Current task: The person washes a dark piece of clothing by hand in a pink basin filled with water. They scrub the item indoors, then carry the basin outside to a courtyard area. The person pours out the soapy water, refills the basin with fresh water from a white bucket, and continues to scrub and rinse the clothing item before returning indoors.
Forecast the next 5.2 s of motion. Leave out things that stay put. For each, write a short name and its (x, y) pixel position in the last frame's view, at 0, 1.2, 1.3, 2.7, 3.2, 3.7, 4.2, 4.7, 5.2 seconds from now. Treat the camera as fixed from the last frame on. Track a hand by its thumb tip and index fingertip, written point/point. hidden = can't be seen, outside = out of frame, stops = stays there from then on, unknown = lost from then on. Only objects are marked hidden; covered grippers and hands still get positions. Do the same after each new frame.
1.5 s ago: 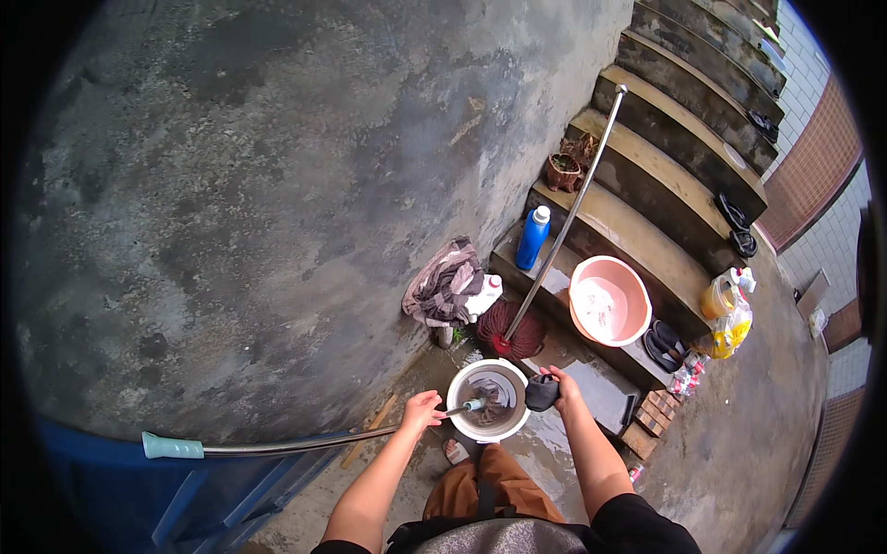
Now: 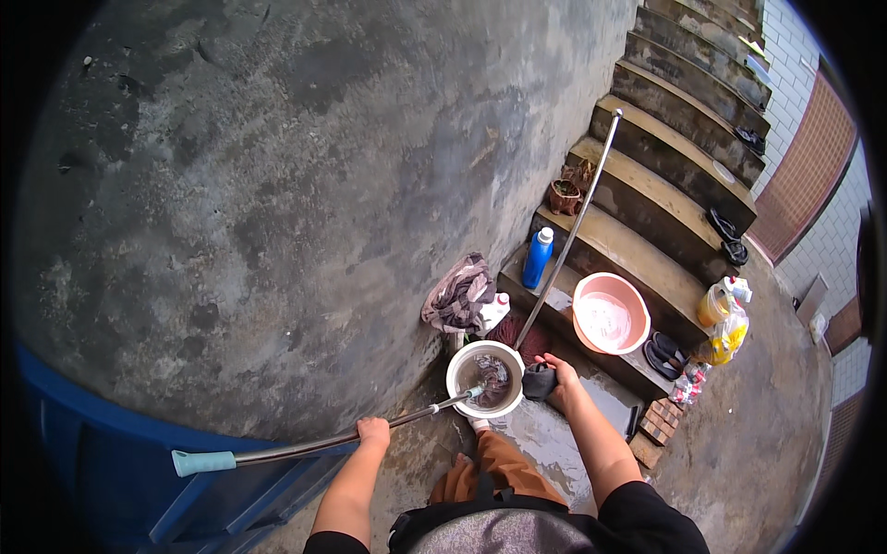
dark piece of clothing: (539, 381) (520, 379) (517, 381) (491, 356) stops
mop with teal-tipped metal handle: (353, 436) (376, 445) stops
left hand: (382, 430)/(380, 428) (481, 391)/(470, 377) (491, 386)/(479, 372) (481, 342)/(481, 347) (480, 346)/(481, 349) (479, 346)/(480, 349) (471, 336)/(474, 338) (480, 340)/(478, 347) (474, 347)/(480, 352)
right hand: (550, 353)/(543, 355) (534, 364)/(525, 349) (531, 365)/(521, 350) (490, 325)/(490, 305) (493, 327)/(492, 306) (495, 339)/(494, 343) (479, 348)/(487, 344) (484, 340)/(489, 344) (489, 342)/(492, 342)

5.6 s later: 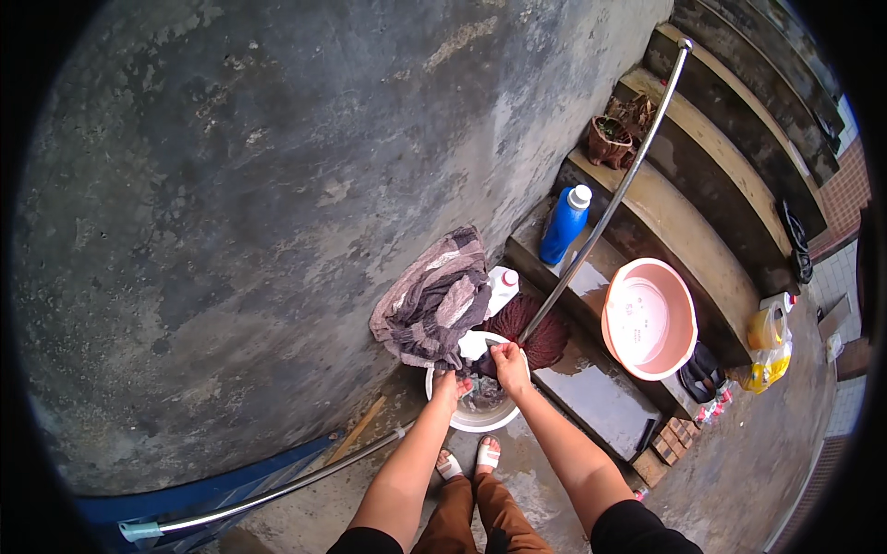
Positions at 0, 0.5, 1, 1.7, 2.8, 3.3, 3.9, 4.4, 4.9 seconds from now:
left hand: (453, 357)/(454, 364) (464, 357)/(477, 358) (456, 366)/(465, 362) (450, 354)/(468, 351) (470, 371)/(465, 366) (454, 365)/(449, 361) (450, 357)/(444, 351) (444, 350)/(462, 350) (458, 358)/(465, 359)
right hand: (492, 348)/(495, 352) (471, 372)/(473, 371) (497, 352)/(499, 347) (463, 371)/(465, 361) (501, 329)/(499, 338) (488, 356)/(488, 344) (477, 378)/(487, 362) (470, 369)/(473, 361) (469, 360)/(472, 365)

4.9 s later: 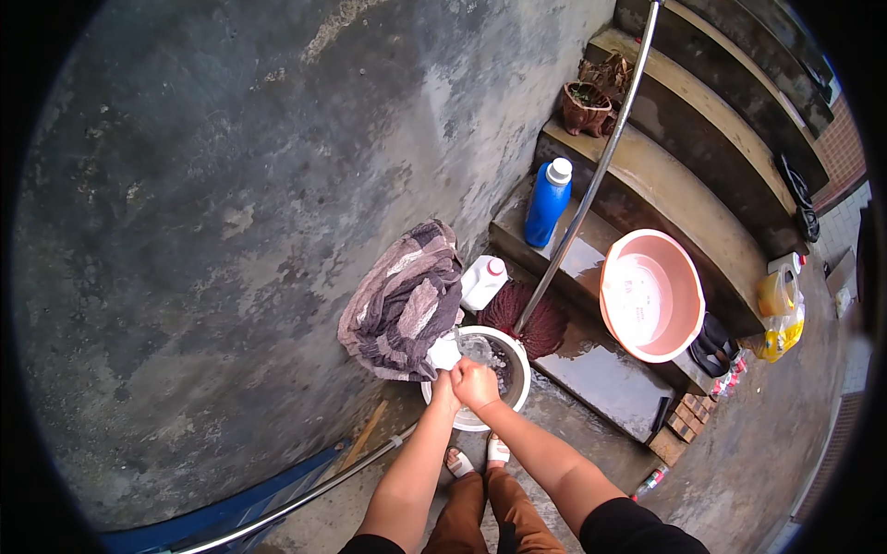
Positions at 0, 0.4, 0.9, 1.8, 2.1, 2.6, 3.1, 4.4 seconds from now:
left hand: (446, 359)/(454, 359) (441, 357)/(449, 354) (456, 362)/(450, 354) (450, 375)/(443, 364) (440, 367)/(434, 361) (438, 355)/(443, 353) (451, 342)/(455, 345) (430, 359)/(450, 357)
right hand: (454, 363)/(459, 368) (447, 371)/(454, 367) (479, 355)/(475, 354) (477, 352)/(485, 348) (479, 358)/(484, 349) (462, 353)/(463, 357) (466, 345)/(468, 352) (440, 378)/(450, 369)

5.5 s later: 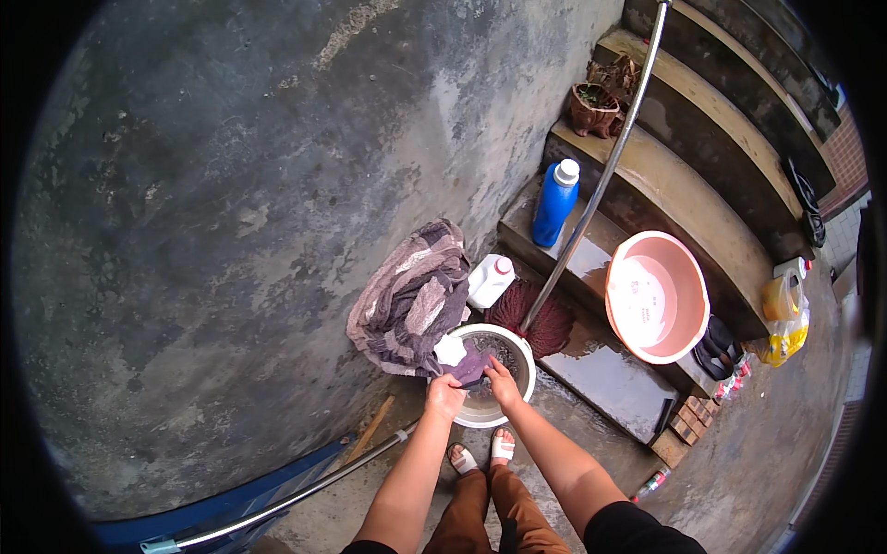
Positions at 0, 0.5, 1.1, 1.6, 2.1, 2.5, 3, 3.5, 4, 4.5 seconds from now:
dark piece of clothing: (468, 366) (461, 372) (449, 394) (469, 387) (470, 358) (467, 377) (478, 372) (459, 373) (456, 382) (473, 378)
left hand: (455, 379)/(460, 366) (446, 371)/(449, 365) (443, 362)/(461, 362) (455, 361)/(463, 360) (445, 360)/(456, 360) (452, 364)/(459, 362) (453, 364)/(452, 356) (447, 377)/(443, 378) (432, 358)/(454, 356) (454, 365)/(463, 358)
right hand: (485, 366)/(486, 359) (466, 363)/(469, 360) (437, 403)/(445, 393) (462, 356)/(468, 360) (459, 368)/(461, 345) (479, 375)/(482, 363) (486, 364)/(492, 361) (462, 363)/(466, 359) (453, 398)/(451, 390) (476, 348)/(474, 348)

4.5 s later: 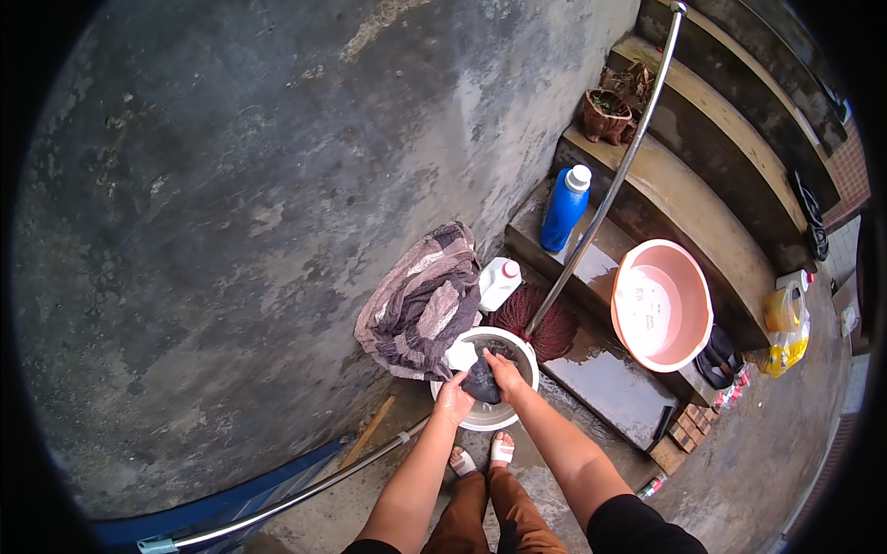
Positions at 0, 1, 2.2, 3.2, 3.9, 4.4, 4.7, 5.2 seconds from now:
dark piece of clothing: (481, 381) (469, 395) (429, 415) (409, 432) (464, 465) (497, 418) (487, 413) (513, 480)
white plastic tap: (462, 356) (458, 354) (469, 344) (460, 331) (461, 356) stops
left hand: (463, 367)/(471, 361) (478, 385)/(480, 387) (445, 418)/(440, 417) (422, 430)/(422, 431) (471, 451)/(487, 453) (499, 443)/(484, 428) (490, 444)/(482, 435) (519, 509)/(505, 496)
right hand: (485, 351)/(483, 351) (470, 372)/(468, 341) (469, 351)/(476, 338) (463, 327)/(470, 317) (461, 410)/(451, 372) (496, 359)/(491, 368) (517, 426)/(513, 381) (527, 469)/(527, 461)

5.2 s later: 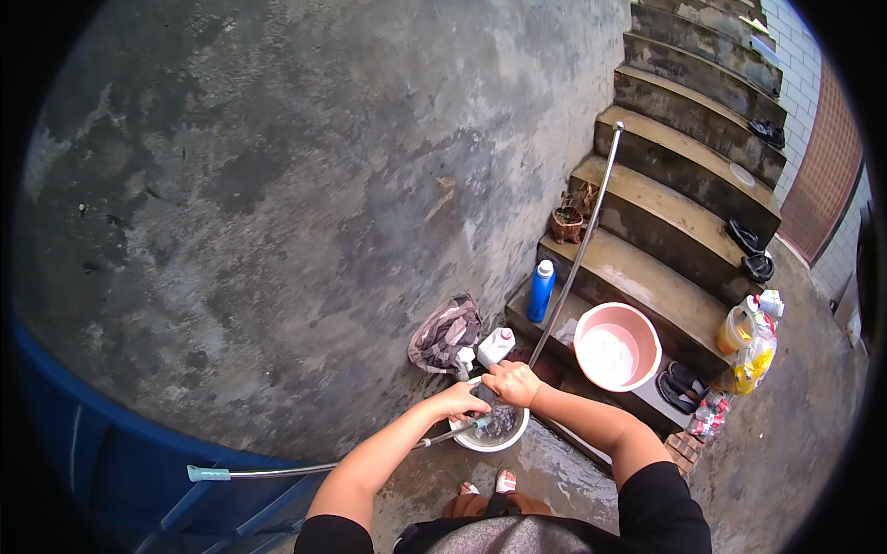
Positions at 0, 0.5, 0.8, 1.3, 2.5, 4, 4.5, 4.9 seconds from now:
dark piece of clothing: (485, 393) (475, 385) (474, 360) (452, 402) (472, 385) (464, 405) (562, 394) (616, 367)
left hand: (488, 407)/(482, 405) (460, 389)/(469, 374) (460, 374)/(460, 365) (457, 407)/(458, 418) (449, 384)/(456, 377) (455, 398)/(457, 387) (545, 387)/(538, 380) (564, 386)/(557, 384)
right hand: (494, 392)/(492, 383) (467, 402)/(480, 401) (473, 382)/(484, 352) (460, 404)/(452, 384) (449, 397)/(457, 384) (458, 413)/(463, 404) (576, 388)/(574, 394) (614, 385)/(628, 393)

